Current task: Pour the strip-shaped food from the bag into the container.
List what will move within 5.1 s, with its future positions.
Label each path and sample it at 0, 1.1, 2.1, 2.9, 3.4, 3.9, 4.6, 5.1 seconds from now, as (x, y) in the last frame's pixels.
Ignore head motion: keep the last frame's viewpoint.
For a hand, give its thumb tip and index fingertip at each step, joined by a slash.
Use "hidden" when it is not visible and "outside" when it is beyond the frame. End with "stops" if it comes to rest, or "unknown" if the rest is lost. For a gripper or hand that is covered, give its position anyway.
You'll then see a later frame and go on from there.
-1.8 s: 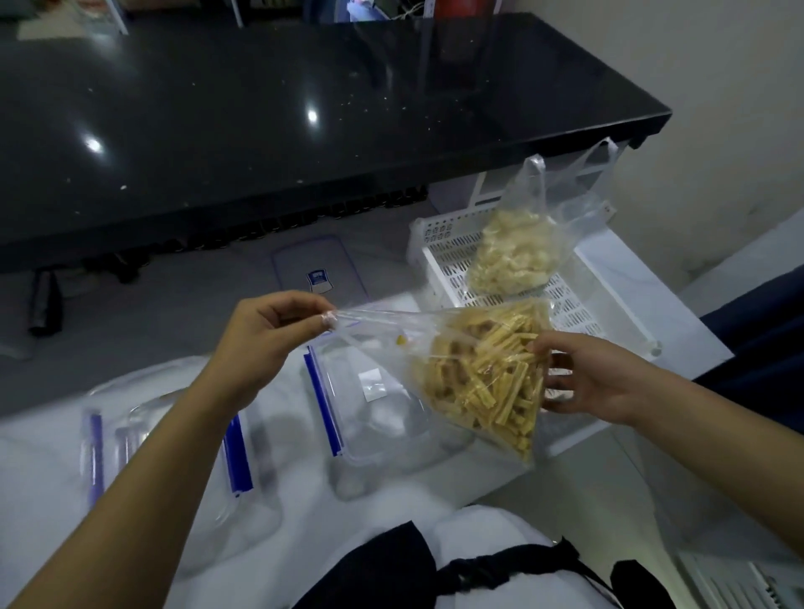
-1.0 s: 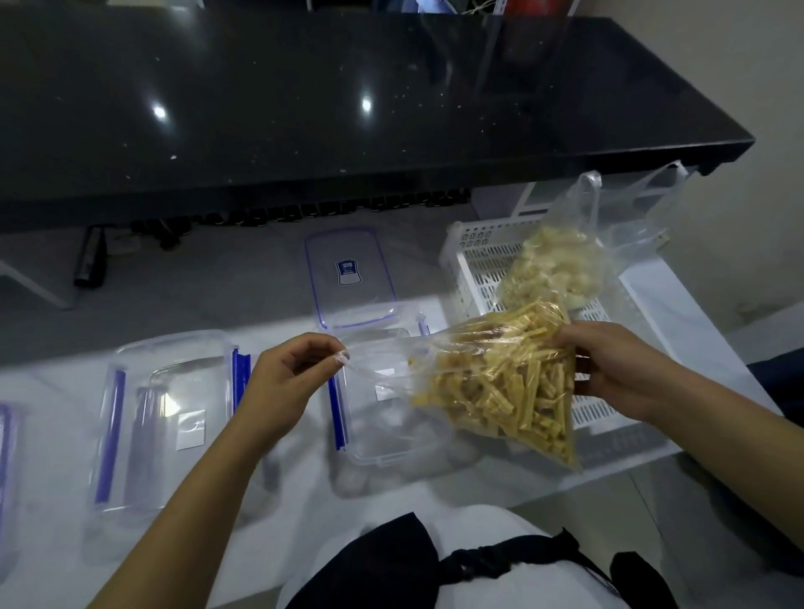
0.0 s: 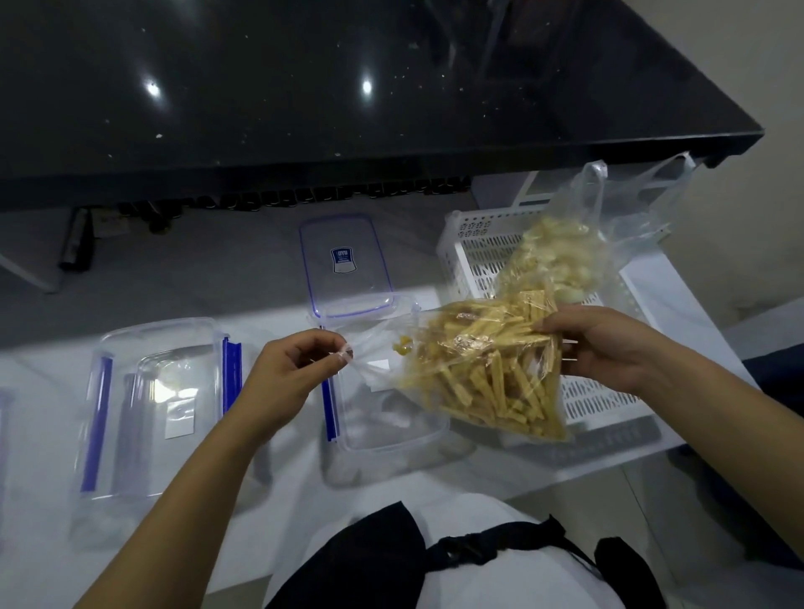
clear plastic bag for yellow food strips: (481, 362) (464, 349) (469, 350) (451, 346) (436, 347) (428, 340) stops
left hand: (344, 354)/(352, 349) (357, 367)/(361, 364) (442, 414)/(409, 301) (397, 405)/(351, 312) (335, 381)/(314, 344) (336, 389)/(336, 354) (341, 380)/(339, 353) (342, 379)/(336, 352)
right hand: (530, 332)/(524, 320) (520, 310)/(520, 307) (506, 308)/(499, 305) (481, 296)/(466, 292) (465, 289)/(456, 284) (450, 284)/(437, 278) (458, 276)/(446, 267) (459, 287)/(447, 270)

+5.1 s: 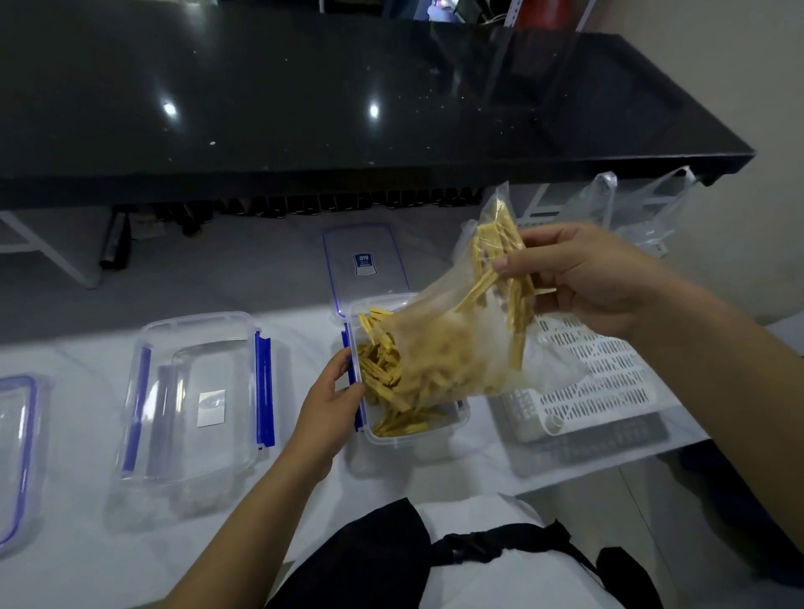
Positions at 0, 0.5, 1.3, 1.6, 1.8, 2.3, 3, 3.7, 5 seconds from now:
clear plastic bag for yellow food strips: (467, 320) (466, 321) (466, 309) (461, 324) (460, 326) (461, 311) (458, 304) (468, 299) (485, 305)
left hand: (369, 371)/(366, 343) (369, 369)/(352, 326) (370, 373)/(350, 330) (367, 374)/(351, 331) (362, 369)/(345, 325) (352, 302)/(366, 285) (351, 317)/(358, 295) (375, 313)/(377, 284) (349, 332)/(355, 305)
right hand: (494, 273)/(480, 260) (499, 275)/(482, 261) (504, 251)/(489, 243) (484, 279)/(476, 264) (485, 282)/(476, 266) (486, 259)/(477, 250) (473, 252)/(468, 247) (491, 244)/(476, 235) (500, 243)/(491, 237)

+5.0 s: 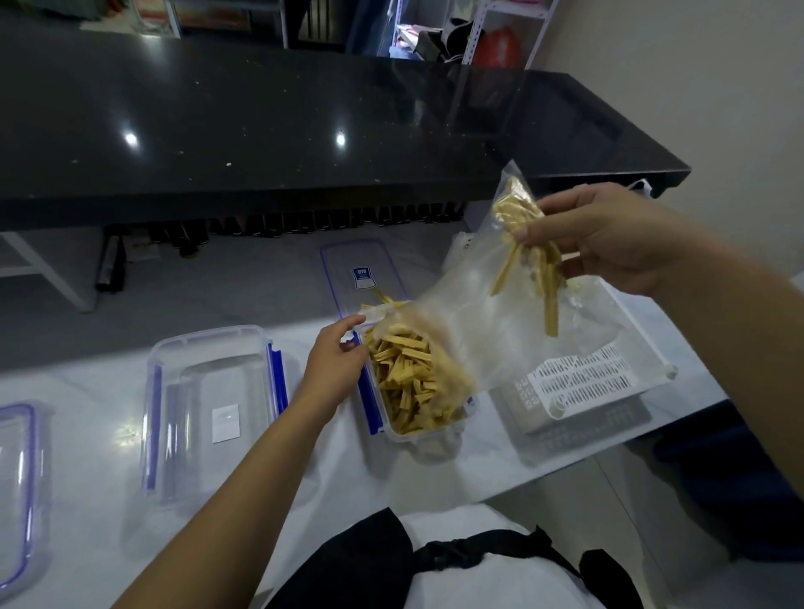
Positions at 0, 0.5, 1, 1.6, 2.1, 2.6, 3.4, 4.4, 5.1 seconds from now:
clear plastic bag for yellow food strips: (502, 295) (520, 258) (517, 224) (546, 223) (508, 272) (534, 236) (556, 250) (561, 329) (560, 324)
left hand: (360, 339)/(363, 313) (364, 343)/(367, 314) (359, 344)/(363, 317) (350, 343)/(352, 317) (359, 339)/(366, 319) (365, 338)/(370, 323) (374, 337)/(381, 327) (428, 331)/(442, 311) (387, 372)/(366, 344)
right hand: (514, 240)/(504, 236) (547, 189)/(527, 193) (548, 137)/(542, 145) (606, 127)/(577, 145) (534, 211)/(524, 209) (566, 172)/(557, 176) (602, 190)/(594, 187) (595, 333)/(624, 299) (510, 406)/(496, 376)

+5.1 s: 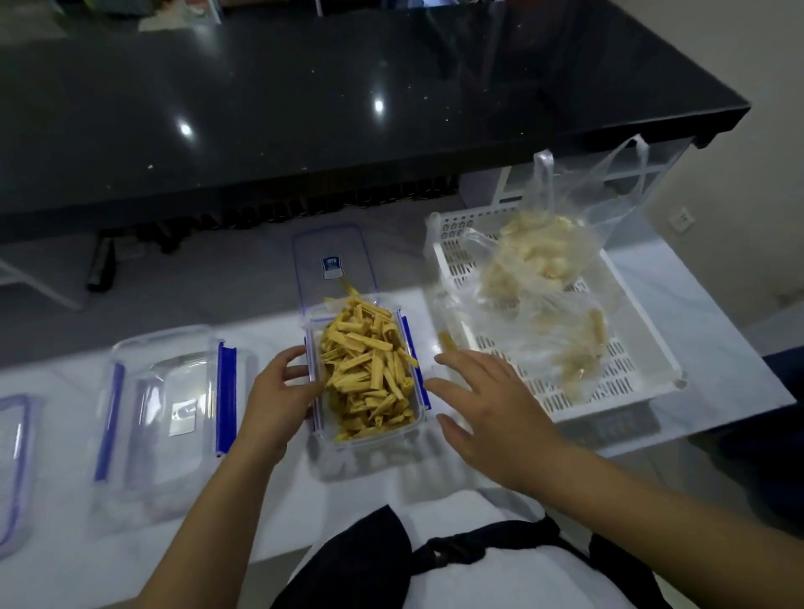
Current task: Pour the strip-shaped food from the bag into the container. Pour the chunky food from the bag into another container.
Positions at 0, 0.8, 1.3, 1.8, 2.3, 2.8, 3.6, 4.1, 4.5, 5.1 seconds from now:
clear plastic bag for yellow food strips: (534, 324) (534, 324) (534, 324) (534, 324) (534, 324) (534, 324) (534, 324) (534, 324) (561, 332) (516, 282)
small clear container with blue clips: (364, 370) (339, 391) (339, 390) (364, 387) (372, 396) stops
yellow food strip: (447, 342) (427, 352) (412, 359) hidden hidden hidden hidden hidden hidden hidden
left hand: (328, 374)/(311, 344) (293, 396)/(278, 361) (292, 395)/(277, 358) (323, 392)/(312, 354) (335, 306)/(348, 268) (335, 299)/(336, 296) (378, 331)/(374, 293) (520, 347)/(562, 280) (535, 269)/(550, 273) (512, 197)/(539, 206)
right hand: (446, 419)/(432, 385) (438, 358)/(425, 333) (418, 360)/(402, 335) (347, 414)/(339, 350) (363, 408)/(374, 343) (384, 433)/(406, 366) (470, 406)/(488, 346) (588, 406)/(607, 355) (631, 387)/(643, 346) (535, 335)/(527, 333)

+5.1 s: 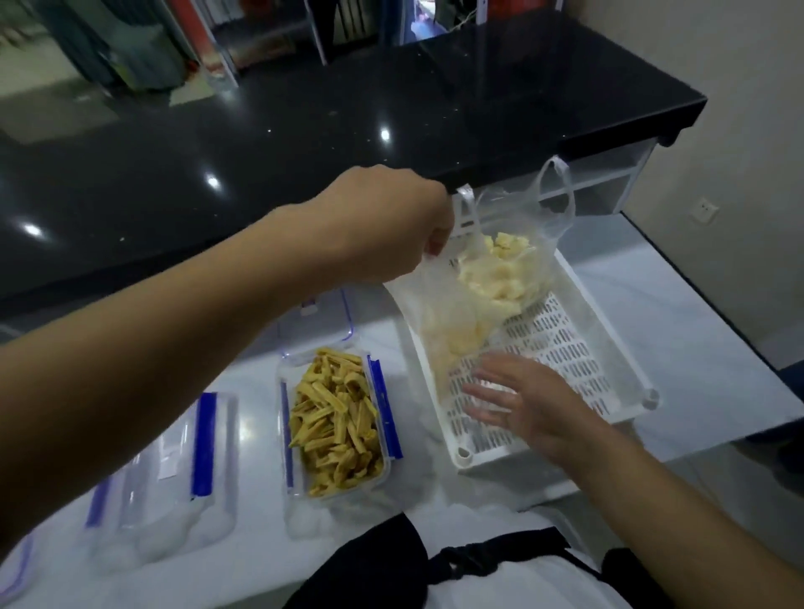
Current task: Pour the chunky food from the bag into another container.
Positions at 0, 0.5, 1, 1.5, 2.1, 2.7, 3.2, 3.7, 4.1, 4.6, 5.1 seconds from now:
clear plastic bag for yellow food strips: (442, 314) (329, 315) (263, 337) (343, 351) (386, 368) (369, 373) (356, 377) (344, 354) (356, 345) (320, 333) (291, 329)
left hand: (410, 237)/(440, 242) (305, 251)/(333, 239) (233, 280)/(252, 271) (236, 330)/(260, 311) (317, 390)/(330, 358) (354, 360)/(354, 298) (338, 358)/(338, 349) (322, 299)/(341, 288) (325, 306)/(331, 303) (246, 277)/(250, 279) (196, 274)/(203, 271)
right hand: (476, 364)/(476, 361) (366, 363)/(372, 327) (293, 383)/(303, 340) (386, 334)/(372, 332) (399, 326)/(385, 325) (348, 318)/(339, 313) (382, 384)/(373, 372) (362, 350)/(358, 348) (374, 332)/(376, 330) (370, 301)/(357, 300) (340, 296)/(332, 294)

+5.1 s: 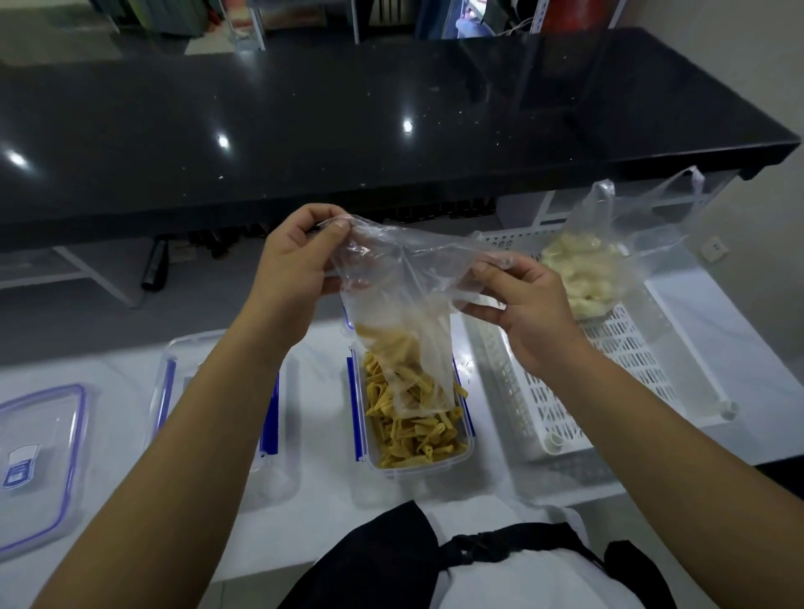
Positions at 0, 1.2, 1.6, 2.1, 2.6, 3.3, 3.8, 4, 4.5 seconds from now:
clear plastic bag for yellow food strips: (404, 295) (412, 284) (407, 266) (414, 268) (439, 318) (432, 381) (661, 382) (653, 389) (620, 396)
left hand: (343, 222)/(355, 220) (353, 200)/(366, 194) (330, 186)/(328, 168) (346, 267)/(340, 233) (378, 311)/(374, 279) (376, 369)/(392, 339) (638, 414)/(637, 341) (633, 400)/(634, 360) (619, 404)/(599, 366)
right hand: (473, 269)/(471, 266) (501, 249)/(498, 245) (496, 227)/(491, 215) (520, 225)/(518, 217) (541, 283)/(539, 278) (543, 336)/(544, 318) (760, 399)/(765, 383) (677, 426)/(713, 378) (646, 419)/(615, 366)

